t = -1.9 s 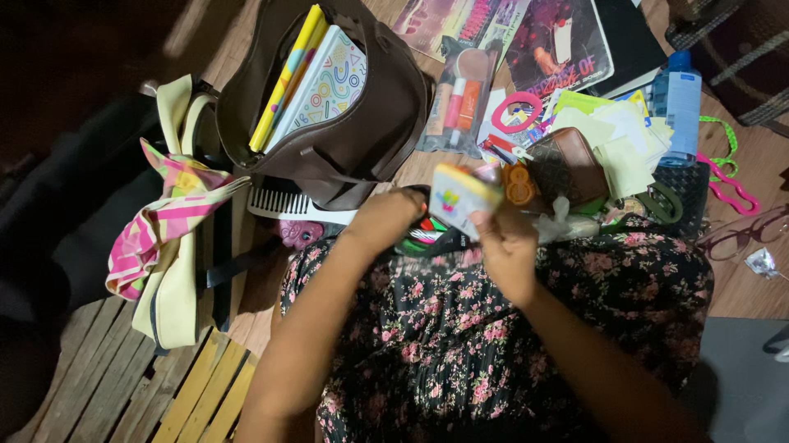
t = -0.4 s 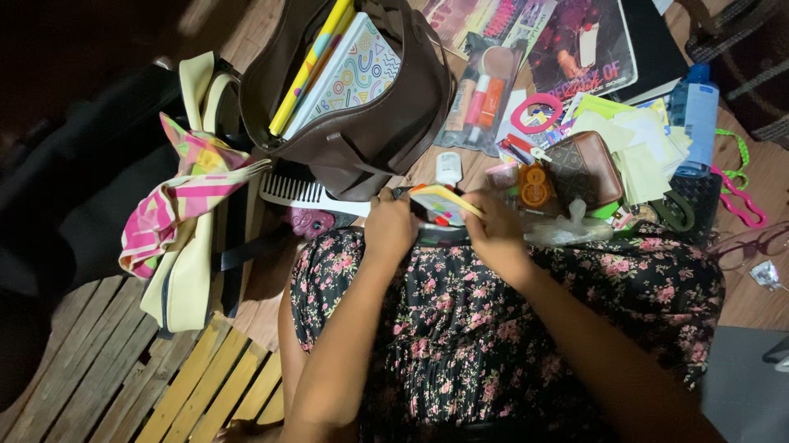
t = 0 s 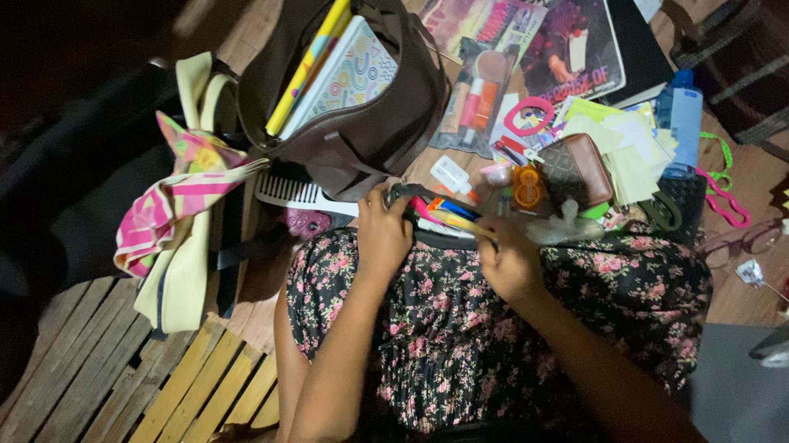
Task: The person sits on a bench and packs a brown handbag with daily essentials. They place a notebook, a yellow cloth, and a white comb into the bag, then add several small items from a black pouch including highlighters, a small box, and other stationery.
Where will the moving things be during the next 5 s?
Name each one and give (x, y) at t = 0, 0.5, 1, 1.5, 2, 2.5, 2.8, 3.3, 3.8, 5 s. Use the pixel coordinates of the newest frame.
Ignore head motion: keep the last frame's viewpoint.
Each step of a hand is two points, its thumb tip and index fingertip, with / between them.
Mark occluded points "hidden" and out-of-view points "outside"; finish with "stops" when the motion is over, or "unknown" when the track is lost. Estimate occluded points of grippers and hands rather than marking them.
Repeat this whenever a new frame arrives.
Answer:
small yellow-edged notepad: (461, 221) (421, 217) (420, 223) (420, 223) (430, 206) (427, 218) (425, 207) (421, 216) (414, 201) (439, 201)
black mesh pouch: (434, 219) (420, 217) (414, 225) (424, 229) (420, 222) (426, 234) (423, 227) (433, 231) (427, 221) (449, 208)
left hand: (402, 223)/(405, 196) (444, 253)/(435, 223) (443, 253)/(429, 231) (408, 238)/(402, 226) (388, 200)/(393, 203) (382, 201)/(409, 204) (387, 203)/(407, 200) (405, 205)/(377, 186) (385, 203)/(387, 191) (417, 227)/(433, 208)
right hand: (480, 234)/(483, 221) (455, 226)/(453, 214) (447, 219)/(438, 211) (440, 228)/(433, 215) (441, 223)/(448, 204) (433, 231)/(437, 219) (429, 221)/(435, 207) (429, 228)/(433, 219) (421, 214)/(422, 200) (492, 181)/(488, 168)

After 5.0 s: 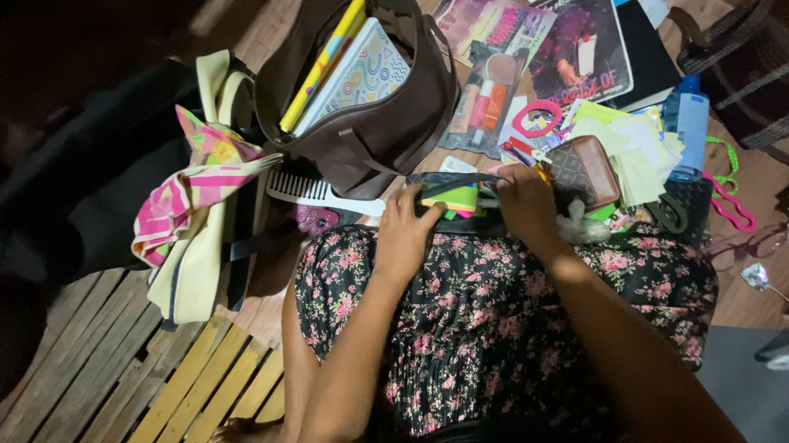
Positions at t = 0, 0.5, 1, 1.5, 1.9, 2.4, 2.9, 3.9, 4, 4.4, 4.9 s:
black mesh pouch: (457, 204) (453, 210) (460, 213) (461, 211) (462, 215) (457, 213) (458, 206) (463, 207) (463, 211) (460, 216) (441, 202)
white glue bottle with orange cap: (457, 166) (457, 166) (457, 166) (457, 166) (457, 166) (457, 166) (457, 166) (457, 166) (457, 166) (462, 164) (449, 211)
left hand: (425, 223)/(442, 205) (414, 202)/(415, 196) (415, 219)/(428, 206) (427, 217)/(433, 205) (426, 221)/(431, 215) (419, 240)/(418, 216) (420, 241)/(415, 220) (432, 239)/(428, 218) (427, 238)/(429, 221) (419, 248)/(424, 233) (418, 232)/(416, 227)
right hand: (500, 178)/(497, 166) (479, 194)/(483, 195) (469, 232)/(464, 221) (474, 226)/(474, 217) (477, 230)/(476, 221) (493, 231)/(499, 213) (499, 203)/(500, 192) (480, 168)/(487, 162) (470, 172)/(483, 158) (466, 177)/(481, 156) (457, 217)/(464, 208)

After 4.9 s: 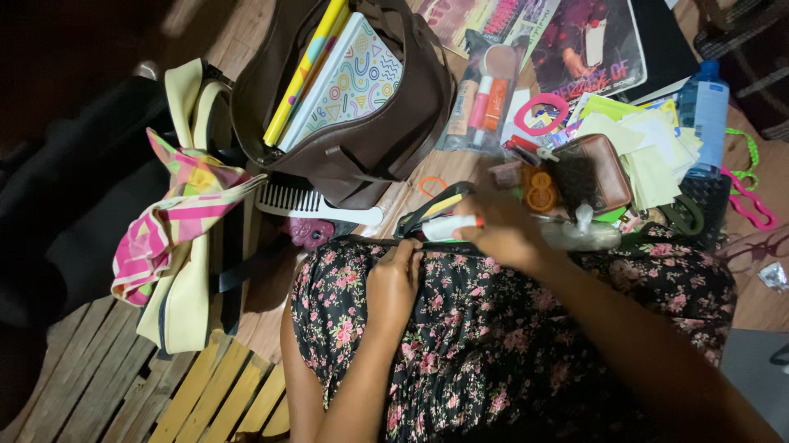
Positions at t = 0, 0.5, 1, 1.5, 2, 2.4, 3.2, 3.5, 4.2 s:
black mesh pouch: (440, 219) (443, 220) (443, 220) (433, 221) (454, 229) (451, 222) (443, 219) stops
white glue bottle with orange cap: (449, 226) (433, 240) (433, 244) (447, 246) stops
left hand: (417, 252)/(415, 246) (418, 252)/(415, 250) (418, 252)/(415, 249) (417, 253)/(402, 245) (442, 263)/(449, 245) (447, 260)/(440, 247) (431, 257)/(421, 246) (436, 259)/(434, 248) (422, 261)/(415, 251)
right hand: (457, 233)/(465, 222) (449, 241)/(449, 227) (444, 254)/(442, 235) (471, 219)/(467, 210) (543, 198)/(548, 186) (521, 204)/(539, 177) (502, 238)/(518, 232) (493, 239)/(512, 233) (506, 211)/(511, 217)

